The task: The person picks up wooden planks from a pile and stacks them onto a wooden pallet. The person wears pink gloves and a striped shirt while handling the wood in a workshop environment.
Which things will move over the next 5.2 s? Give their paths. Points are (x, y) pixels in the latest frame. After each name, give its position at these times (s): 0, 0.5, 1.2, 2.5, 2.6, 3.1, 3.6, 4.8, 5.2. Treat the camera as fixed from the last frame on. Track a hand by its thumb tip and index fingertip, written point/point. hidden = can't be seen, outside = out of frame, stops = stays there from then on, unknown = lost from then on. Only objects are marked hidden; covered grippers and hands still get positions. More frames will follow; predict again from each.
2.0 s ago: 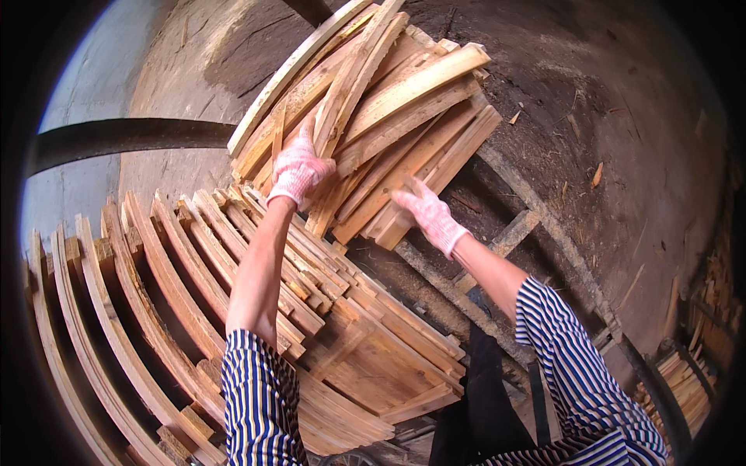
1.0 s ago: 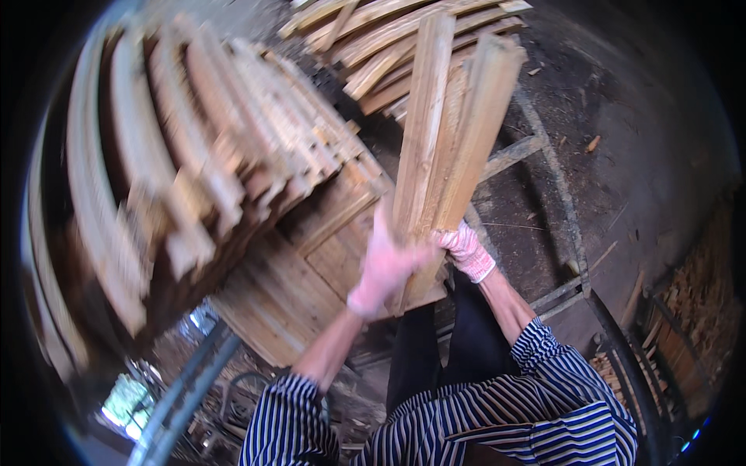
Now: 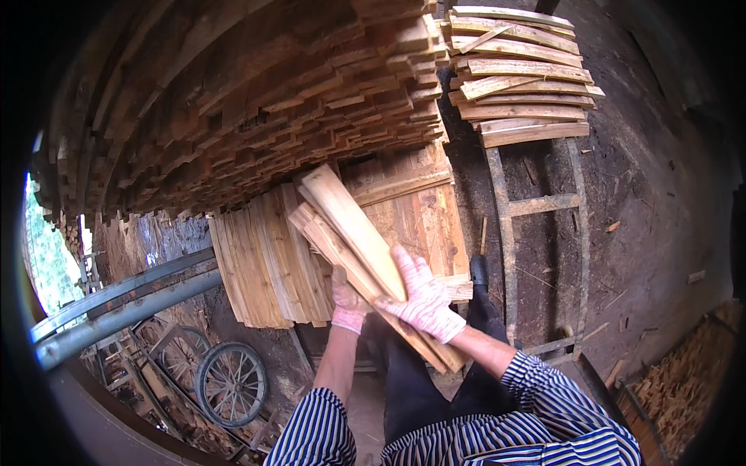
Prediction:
bundle of wooden planks: (371, 266) (328, 293) (329, 258) (370, 234) (379, 232) hidden hidden hidden hidden
bundle of wooden planks: (534, 132) (534, 132) (534, 132) (534, 132) (534, 132) (528, 137) (534, 165) (513, 151) (391, 191)
left hand: (334, 267)/(358, 242) (293, 273)/(317, 266) (316, 251)/(331, 248) (383, 233)/(365, 204) (421, 209)/(405, 183) (497, 148)/(488, 115) (518, 203)/(507, 181) (549, 193)/(541, 155) (415, 231)/(418, 208)
right hand: (381, 305)/(402, 246) (343, 297)/(356, 265) (326, 295)/(346, 262) (370, 246)/(380, 228) (368, 247)/(374, 235) (524, 196)/(523, 196) (531, 156)/(536, 165) (487, 227)/(512, 186) (418, 250)/(436, 199)

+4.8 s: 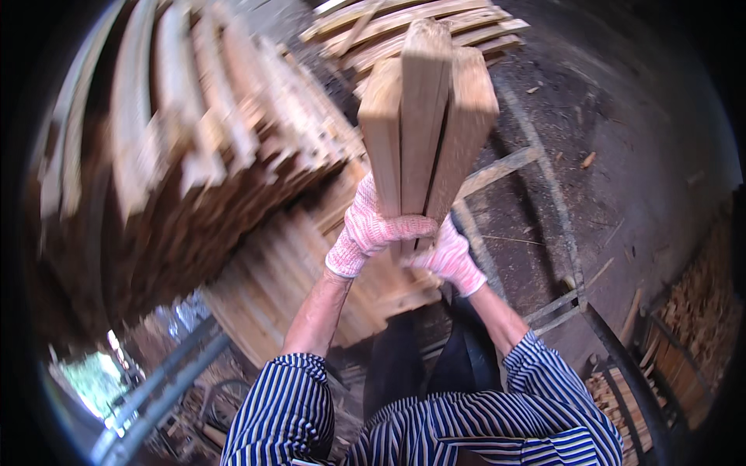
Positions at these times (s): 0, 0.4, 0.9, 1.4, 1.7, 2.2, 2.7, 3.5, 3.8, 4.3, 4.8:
bundle of wooden planks: (422, 146) (311, 244) (318, 323) (341, 295) (336, 262) hidden hidden hidden hidden hidden hidden
small bundle of wooden planks: hidden hidden hidden hidden hidden (412, 30) (432, 27) (361, 225) (307, 256) (344, 267) hidden
left hand: (430, 231)/(424, 170) (338, 284)/(336, 258) (281, 318)/(303, 301) (316, 281)/(319, 271) (325, 280)/(294, 264) (406, 113)/(361, 69) (383, 96)/(380, 60) (395, 263)/(371, 208) (358, 280)/(350, 252) (348, 292)/(309, 261) (397, 120)/(370, 84)
right hand: (396, 265)/(421, 199) (347, 300)/(348, 244) (325, 282)/(331, 256) (322, 320)/(341, 276) (326, 280)/(335, 247) (398, 238)/(412, 214) (438, 141)/(448, 130) (362, 262)/(379, 210) (347, 304)/(358, 249) (353, 271)/(360, 246) (385, 251)/(400, 225)

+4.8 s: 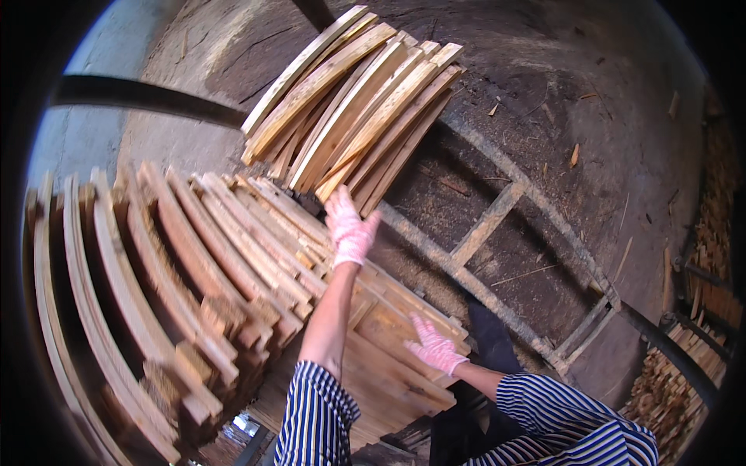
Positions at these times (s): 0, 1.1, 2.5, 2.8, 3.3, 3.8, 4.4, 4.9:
bundle of wooden planks: (404, 146) (449, 210) (438, 199) (339, 349) (330, 400) (389, 344) hidden hidden
single narrow wooden plank: hidden hidden hidden hidden hidden (379, 408) (383, 340) (466, 256)
left hand: (378, 216)/(339, 187) (455, 261)/(428, 255) (462, 340)/(412, 269) (408, 408)/(368, 341) (348, 408)/(345, 377) (339, 388)/(357, 373) (370, 330)/(389, 319) (339, 169)/(308, 158)
right hand: (406, 346)/(415, 314) (451, 202)/(440, 205) (448, 311)/(436, 259) (396, 392)/(382, 333) (390, 434)/(384, 387) (402, 361)/(404, 336) (415, 382)/(424, 341) (460, 302)/(475, 280)

